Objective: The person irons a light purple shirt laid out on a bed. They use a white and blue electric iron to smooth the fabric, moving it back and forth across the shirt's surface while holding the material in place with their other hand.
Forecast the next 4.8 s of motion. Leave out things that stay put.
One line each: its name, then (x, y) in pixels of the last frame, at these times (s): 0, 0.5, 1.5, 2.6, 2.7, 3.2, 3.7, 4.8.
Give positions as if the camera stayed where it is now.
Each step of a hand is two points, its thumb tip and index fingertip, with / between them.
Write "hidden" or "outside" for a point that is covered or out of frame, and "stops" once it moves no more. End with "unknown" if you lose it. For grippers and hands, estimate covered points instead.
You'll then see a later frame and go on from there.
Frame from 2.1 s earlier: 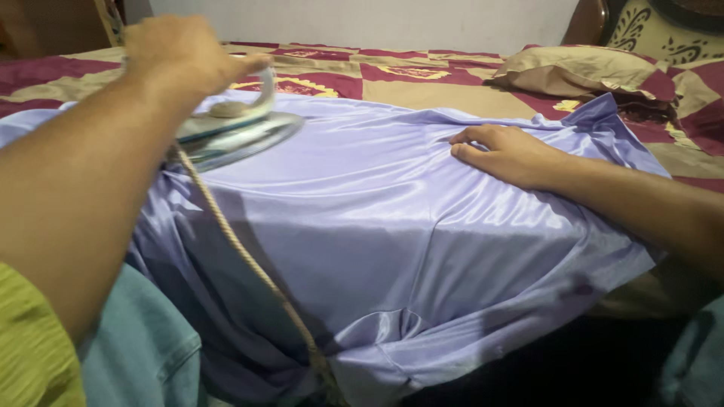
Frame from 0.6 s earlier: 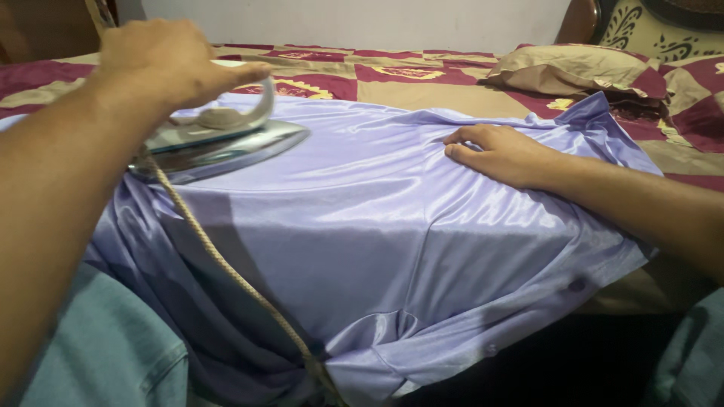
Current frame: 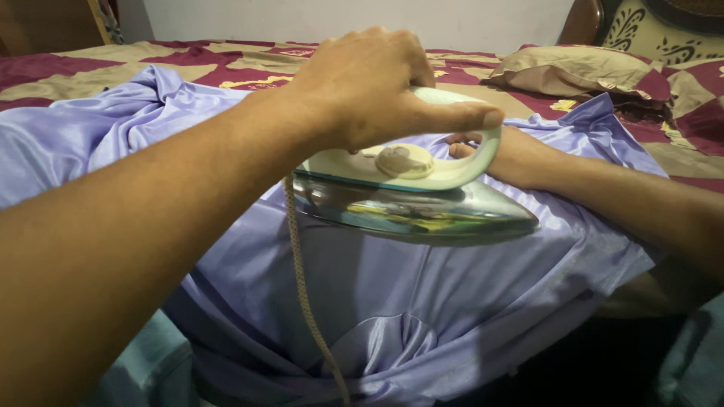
white and blue electric iron: (402, 177) (215, 131) (362, 157) (387, 164) (369, 158) (192, 126) (297, 140) (216, 129)
left hand: (484, 128)/(390, 123) (265, 75)/(197, 92) (423, 99)/(348, 96) (464, 110)/(386, 105) (435, 101)/(362, 95) (237, 68)/(158, 75) (363, 88)/(293, 93) (267, 78)/(204, 81)

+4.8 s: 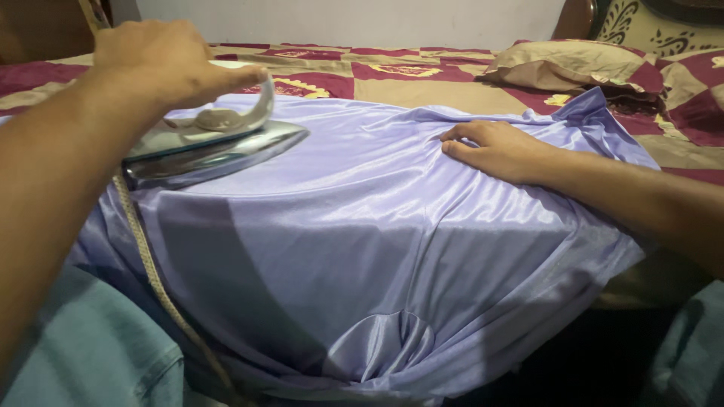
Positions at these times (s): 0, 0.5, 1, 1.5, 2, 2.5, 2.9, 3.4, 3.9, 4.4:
white and blue electric iron: (213, 133) (366, 163) (247, 136) (214, 131) (346, 105) (195, 120) (308, 150) (313, 151) (208, 133) (315, 153)
left hand: (261, 82)/(199, 86) (434, 111)/(377, 101) (292, 83)/(236, 95) (266, 83)/(202, 79) (376, 122)/(332, 89) (241, 63)/(178, 82) (371, 99)/(296, 117) (379, 93)/(297, 116) (259, 86)/(187, 92) (385, 99)/(305, 117)

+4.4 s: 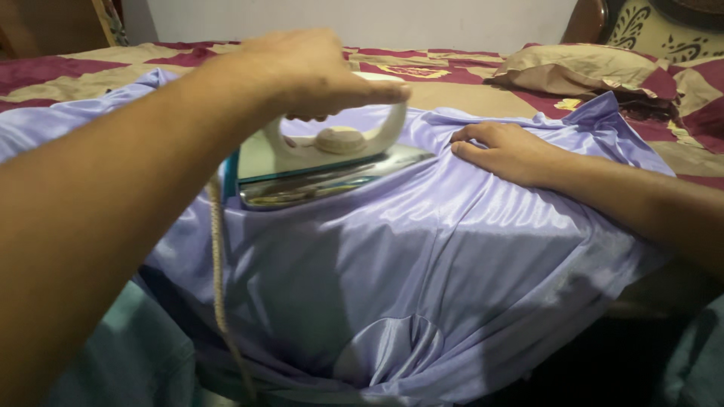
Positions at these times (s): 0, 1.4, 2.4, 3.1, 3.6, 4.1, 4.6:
white and blue electric iron: (328, 153) (352, 161) (242, 137) (328, 150) (199, 126) (286, 145) (300, 145)
left hand: (401, 100)/(319, 116) (426, 109)/(338, 117) (303, 90)/(231, 108) (396, 99)/(313, 114) (246, 78)/(172, 90) (350, 96)/(275, 113) (363, 93)/(287, 110)

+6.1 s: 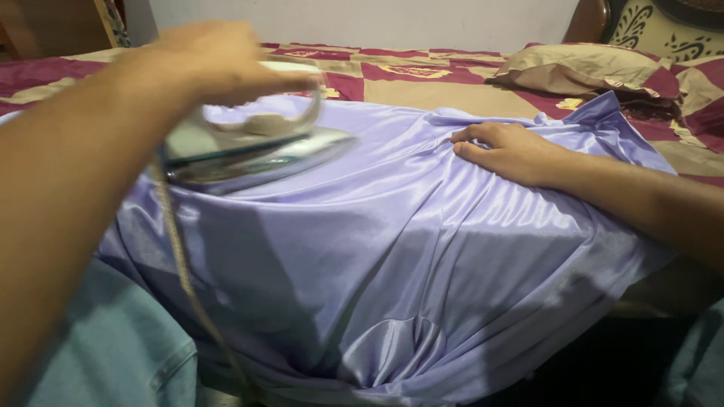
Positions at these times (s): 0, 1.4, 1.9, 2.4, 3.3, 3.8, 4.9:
white and blue electric iron: (251, 137) (232, 135) (205, 130) (279, 147) (210, 133) (271, 143) (196, 129)
left hand: (313, 84)/(239, 104) (270, 130)/(222, 104) (229, 139)/(183, 99) (303, 153)/(268, 119) (233, 136)/(197, 98) (308, 142)/(287, 110) (229, 128)/(179, 95)

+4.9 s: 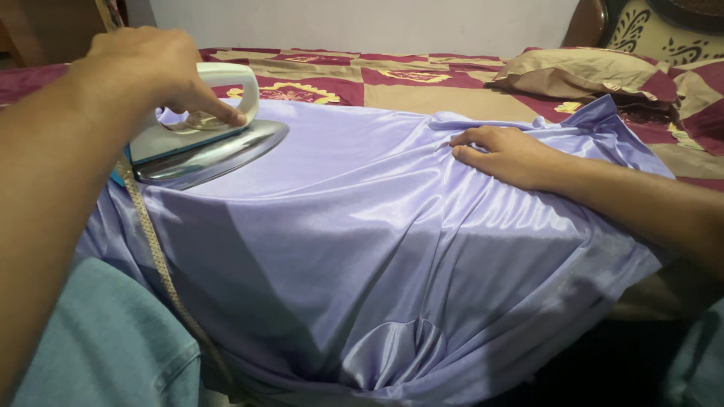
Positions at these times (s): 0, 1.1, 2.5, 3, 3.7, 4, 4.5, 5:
white and blue electric iron: (198, 133) (297, 126) (198, 130) (206, 131) (298, 155) (264, 125) (248, 128) (279, 168)
left hand: (231, 133)/(182, 101) (323, 125)/(287, 95) (236, 138)/(187, 89) (241, 144)/(193, 101) (331, 169)/(290, 107) (298, 134)/(254, 89) (284, 139)/(237, 95) (314, 180)/(275, 124)

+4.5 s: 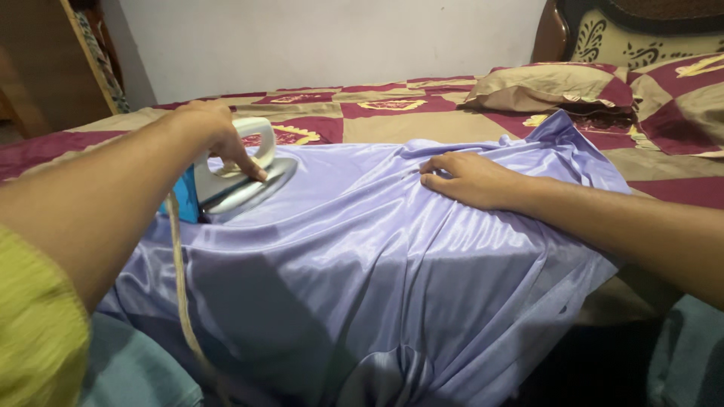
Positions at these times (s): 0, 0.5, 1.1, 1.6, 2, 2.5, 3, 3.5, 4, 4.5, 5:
white and blue electric iron: (228, 177) (252, 216) (249, 166) (269, 192) (266, 194) (253, 165) (248, 211) (192, 176) (199, 186) (247, 198) (249, 165)
left hand: (262, 184)/(216, 149) (284, 224)/(247, 176) (276, 171)/(234, 135) (297, 200)/(254, 161) (292, 196)/(251, 153) (278, 171)/(242, 146) (279, 216)/(235, 175) (228, 178)/(179, 154) (231, 189)/(184, 158) (278, 205)/(236, 162) (275, 170)/(233, 135)

